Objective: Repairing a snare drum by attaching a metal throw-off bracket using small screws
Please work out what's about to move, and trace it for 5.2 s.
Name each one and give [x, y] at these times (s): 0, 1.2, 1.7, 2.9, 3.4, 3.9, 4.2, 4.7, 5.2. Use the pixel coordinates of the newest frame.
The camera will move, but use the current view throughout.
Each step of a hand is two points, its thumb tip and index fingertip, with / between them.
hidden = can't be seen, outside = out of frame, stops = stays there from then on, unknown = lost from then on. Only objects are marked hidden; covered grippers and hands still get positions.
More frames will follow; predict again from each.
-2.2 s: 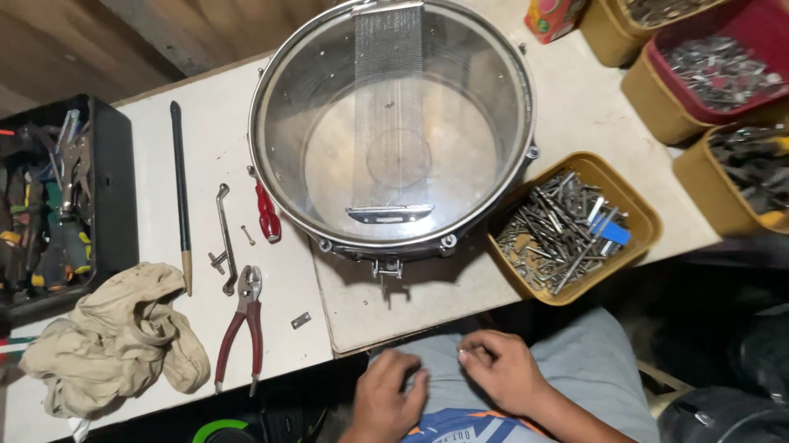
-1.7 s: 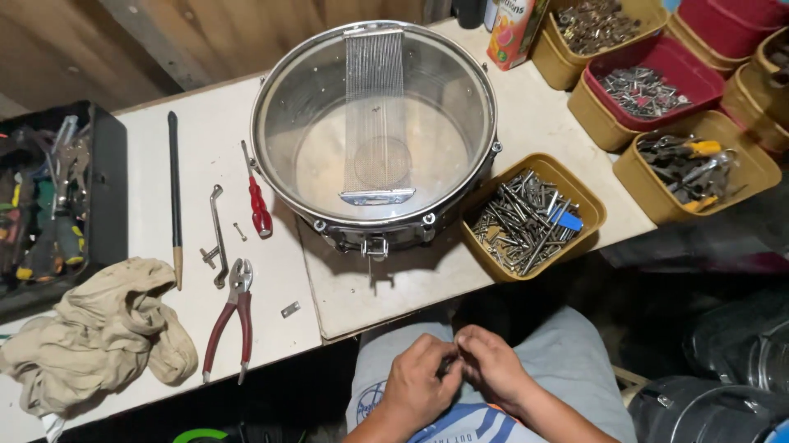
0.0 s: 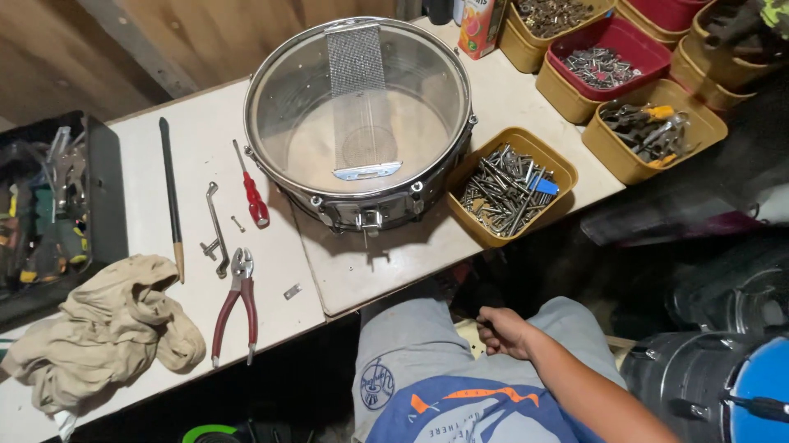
left hand: outside/[534, 418] [442, 319]/[446, 313] [448, 310]/[448, 296] [335, 297]/[333, 289] [246, 254]/[244, 250] [289, 254]/[289, 251] [349, 273]/[349, 266] [312, 255]/[306, 248] [237, 234]/[241, 230]
right hand: [477, 320]/[488, 324] [480, 287]/[478, 296] [456, 304]/[458, 309] [494, 202]/[498, 195] [496, 204]/[498, 197] stops

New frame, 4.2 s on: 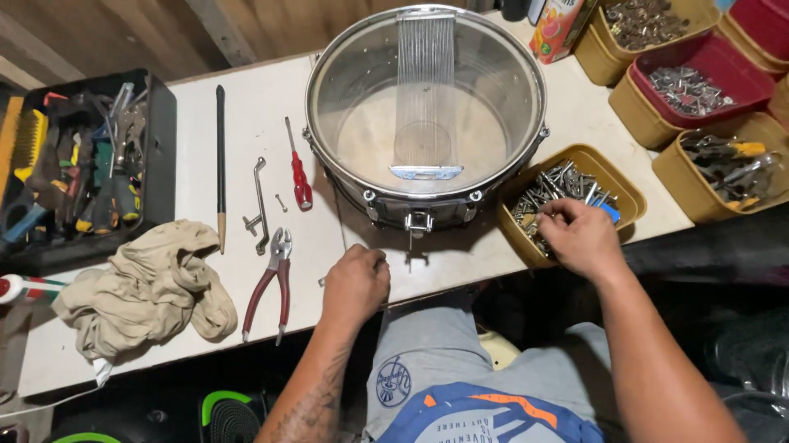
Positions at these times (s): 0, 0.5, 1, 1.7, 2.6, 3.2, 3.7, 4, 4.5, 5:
small silver screw: [280, 202] [280, 202] [274, 210] [265, 223] [414, 289] [419, 296] [448, 308] stops
left hand: [384, 268]/[384, 260] [350, 245]/[344, 237] [278, 212]/[281, 208] [282, 228]/[275, 223] [397, 305]/[403, 300] [401, 312]/[404, 308] [444, 320]/[443, 309] [438, 315]/[436, 304] [440, 315]/[438, 304] [426, 314]/[428, 320]
right hand: [541, 223]/[544, 215] [543, 224]/[545, 218] [542, 223]/[544, 216] [539, 219]/[542, 212] [581, 217]/[562, 191] [538, 230]/[534, 223] [455, 301]/[456, 318] [452, 311]/[446, 310] [457, 294]/[452, 324] [459, 316]/[455, 316]

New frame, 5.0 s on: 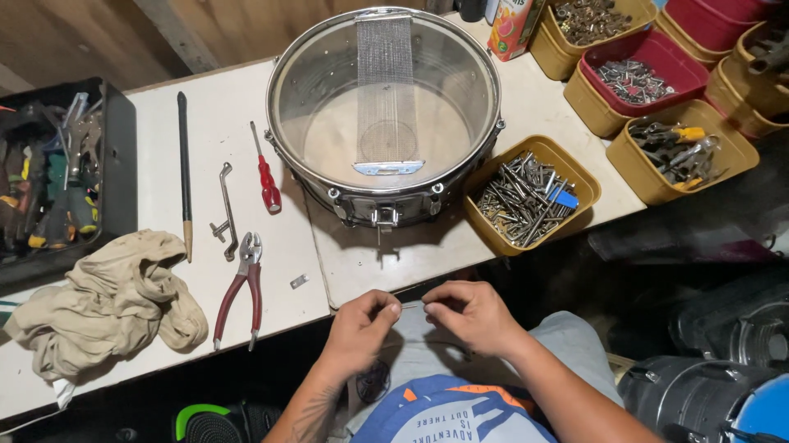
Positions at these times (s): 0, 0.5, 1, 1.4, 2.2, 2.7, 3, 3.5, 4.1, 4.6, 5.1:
small silver screw: [414, 303] [419, 325] [411, 324] [413, 325] [420, 309] [428, 254] [412, 233] hidden hidden hidden hidden
left hand: [396, 307]/[398, 312] [409, 325]/[404, 322] [395, 323]/[403, 317] [413, 331]/[410, 317] [400, 301]/[393, 294] [384, 252]/[366, 234] [382, 253]/[369, 242] [385, 253]/[373, 236] [366, 266]/[360, 252] [368, 277]/[365, 265] [364, 282]/[362, 271]
right hand: [427, 306]/[424, 307] [442, 313]/[426, 312] [426, 318]/[416, 313] [417, 324]/[412, 329] [422, 302]/[418, 302] [433, 251]/[427, 251] [420, 227]/[415, 237] [406, 228]/[403, 234] [448, 238]/[443, 239] [400, 237]/[421, 234] [401, 233]/[421, 237]

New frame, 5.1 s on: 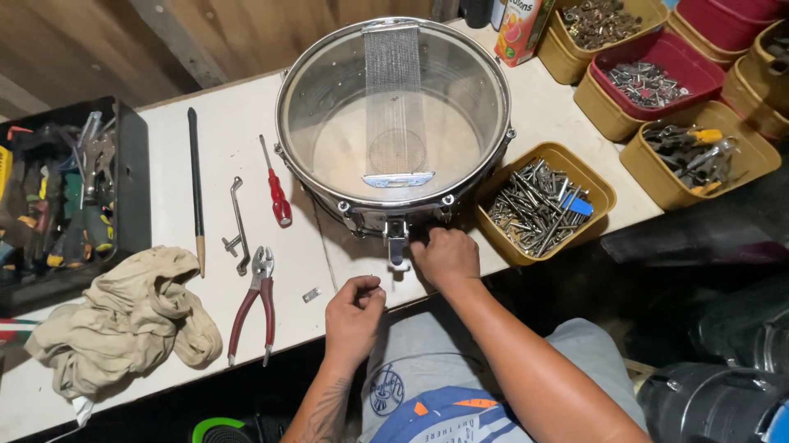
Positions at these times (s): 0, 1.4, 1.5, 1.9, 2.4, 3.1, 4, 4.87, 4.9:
left hand: [380, 295]/[377, 284] [392, 265]/[391, 257] [395, 271]/[393, 266] [401, 272]/[396, 259] stops
right hand: [416, 244]/[436, 247] [409, 254]/[420, 254] [409, 253]/[420, 255] [407, 256]/[414, 260] [410, 259]/[415, 262] [409, 260]/[415, 265] [428, 260]/[436, 259] [414, 259]/[419, 254] [415, 258]/[419, 253]

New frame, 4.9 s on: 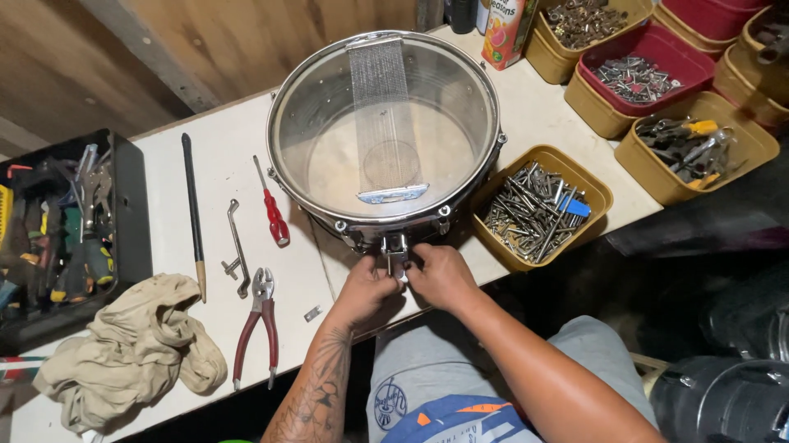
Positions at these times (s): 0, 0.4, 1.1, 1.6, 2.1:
left hand: [401, 286]/[391, 270] [407, 282]/[394, 268] [388, 263]/[383, 257] [378, 274]/[371, 267] [384, 281]/[379, 275]
right hand: [412, 267]/[415, 262] [409, 259]/[423, 264] [413, 260]/[426, 259] [413, 255]/[429, 258] [422, 253]/[436, 257]

